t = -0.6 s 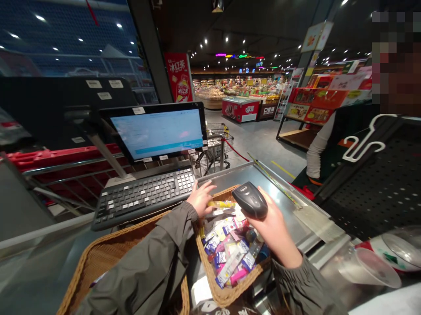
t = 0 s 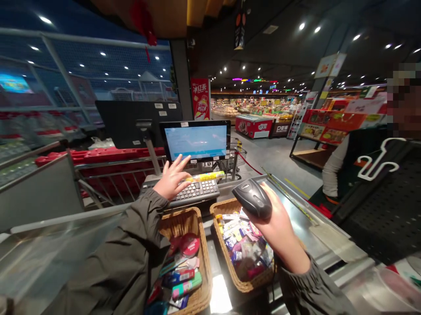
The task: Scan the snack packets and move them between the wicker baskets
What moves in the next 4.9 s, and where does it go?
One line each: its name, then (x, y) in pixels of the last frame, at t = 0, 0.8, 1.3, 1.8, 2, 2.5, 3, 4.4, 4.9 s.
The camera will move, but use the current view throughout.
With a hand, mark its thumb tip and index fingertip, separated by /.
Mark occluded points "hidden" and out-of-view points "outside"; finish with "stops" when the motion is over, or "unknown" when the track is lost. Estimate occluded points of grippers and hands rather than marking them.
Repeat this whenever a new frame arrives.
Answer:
black barcode scanner: (253, 199) (207, 203) (199, 208) (197, 219) (195, 223) (174, 240) (203, 229) (270, 199) (271, 198)
yellow snack stick: (207, 177) (177, 171) (170, 172) (163, 198) (162, 221) (157, 254) hidden (155, 258) (155, 258)
left hand: (191, 181)/(191, 181) (150, 178)/(154, 179) (142, 182)/(146, 183) (137, 208)/(140, 208) (135, 230)/(136, 230) (135, 263)/(133, 267) (168, 252)/(169, 231) (252, 212)/(254, 208) (252, 209)/(249, 206)
right hand: (247, 208)/(250, 190) (200, 216)/(206, 197) (192, 222)/(197, 201) (188, 236)/(195, 213) (187, 236)/(194, 214) (171, 255)/(174, 242) (197, 243)/(203, 223) (266, 205)/(269, 194) (267, 203)/(268, 194)

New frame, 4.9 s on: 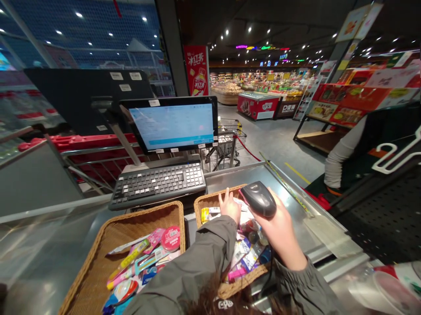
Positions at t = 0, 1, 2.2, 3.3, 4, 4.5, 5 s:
black barcode scanner: (259, 199) (206, 212) (135, 211) (153, 235) (232, 237) (268, 224) (268, 212)
white snack packet with red edge: (245, 213) (179, 180) (131, 178) (135, 230) hidden hidden hidden
left hand: (241, 203)/(239, 199) (161, 184)/(164, 190) (114, 182)/(122, 186) (122, 230)/(125, 234) (196, 222)/(194, 220) (237, 211)/(238, 212) (240, 208)/(243, 204)
right hand: (253, 206)/(257, 194) (199, 225)/(205, 200) (120, 230)/(136, 200) (147, 252)/(153, 229) (221, 251)/(234, 226) (260, 233)/(270, 213) (261, 221)/(269, 205)

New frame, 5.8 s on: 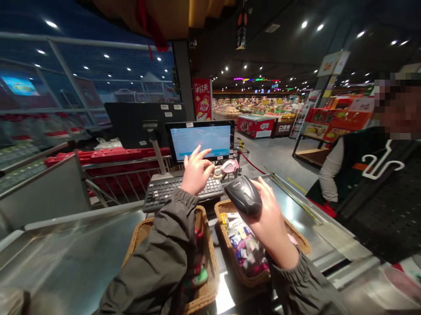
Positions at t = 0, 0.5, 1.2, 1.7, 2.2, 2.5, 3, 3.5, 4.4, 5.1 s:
black barcode scanner: (243, 196) (214, 194) (205, 197) (199, 209) (191, 222) (202, 221) (260, 213) (275, 204) (273, 198) (268, 197)
pink and white shaped candy packet: (227, 168) (202, 165) (196, 165) (188, 181) (171, 230) (173, 244) stops
white and blue stick packet: hidden hidden hidden hidden hidden hidden hidden hidden (254, 233) (248, 221)
left hand: (212, 167)/(213, 173) (185, 164)/(188, 170) (179, 165)/(180, 171) (171, 181)/(172, 188) (157, 226)/(160, 231) (159, 241)/(163, 243) (222, 222)/(221, 219) (238, 226)/(239, 226) (248, 225)/(249, 224) (244, 229)/(243, 224)
right hand: (241, 207)/(243, 189) (212, 206)/(214, 190) (202, 210)/(204, 192) (197, 220)/(199, 203) (188, 234)/(190, 219) (200, 234)/(202, 218) (254, 222)/(261, 206) (270, 212)/(275, 198) (271, 205)/(274, 193) (265, 204)/(268, 191)

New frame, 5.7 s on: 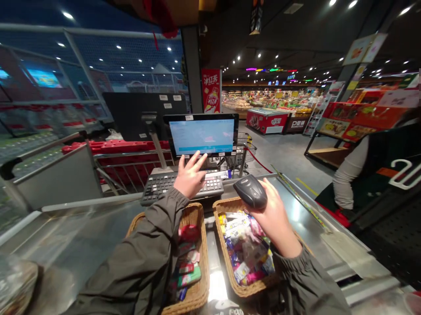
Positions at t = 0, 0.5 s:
black barcode scanner: (251, 192) (211, 186)
white and blue stick packet: (214, 176) (195, 162)
left hand: (204, 180)/(204, 180) (180, 168)/(180, 166)
right hand: (246, 202)/(249, 188) (210, 199)/(214, 182)

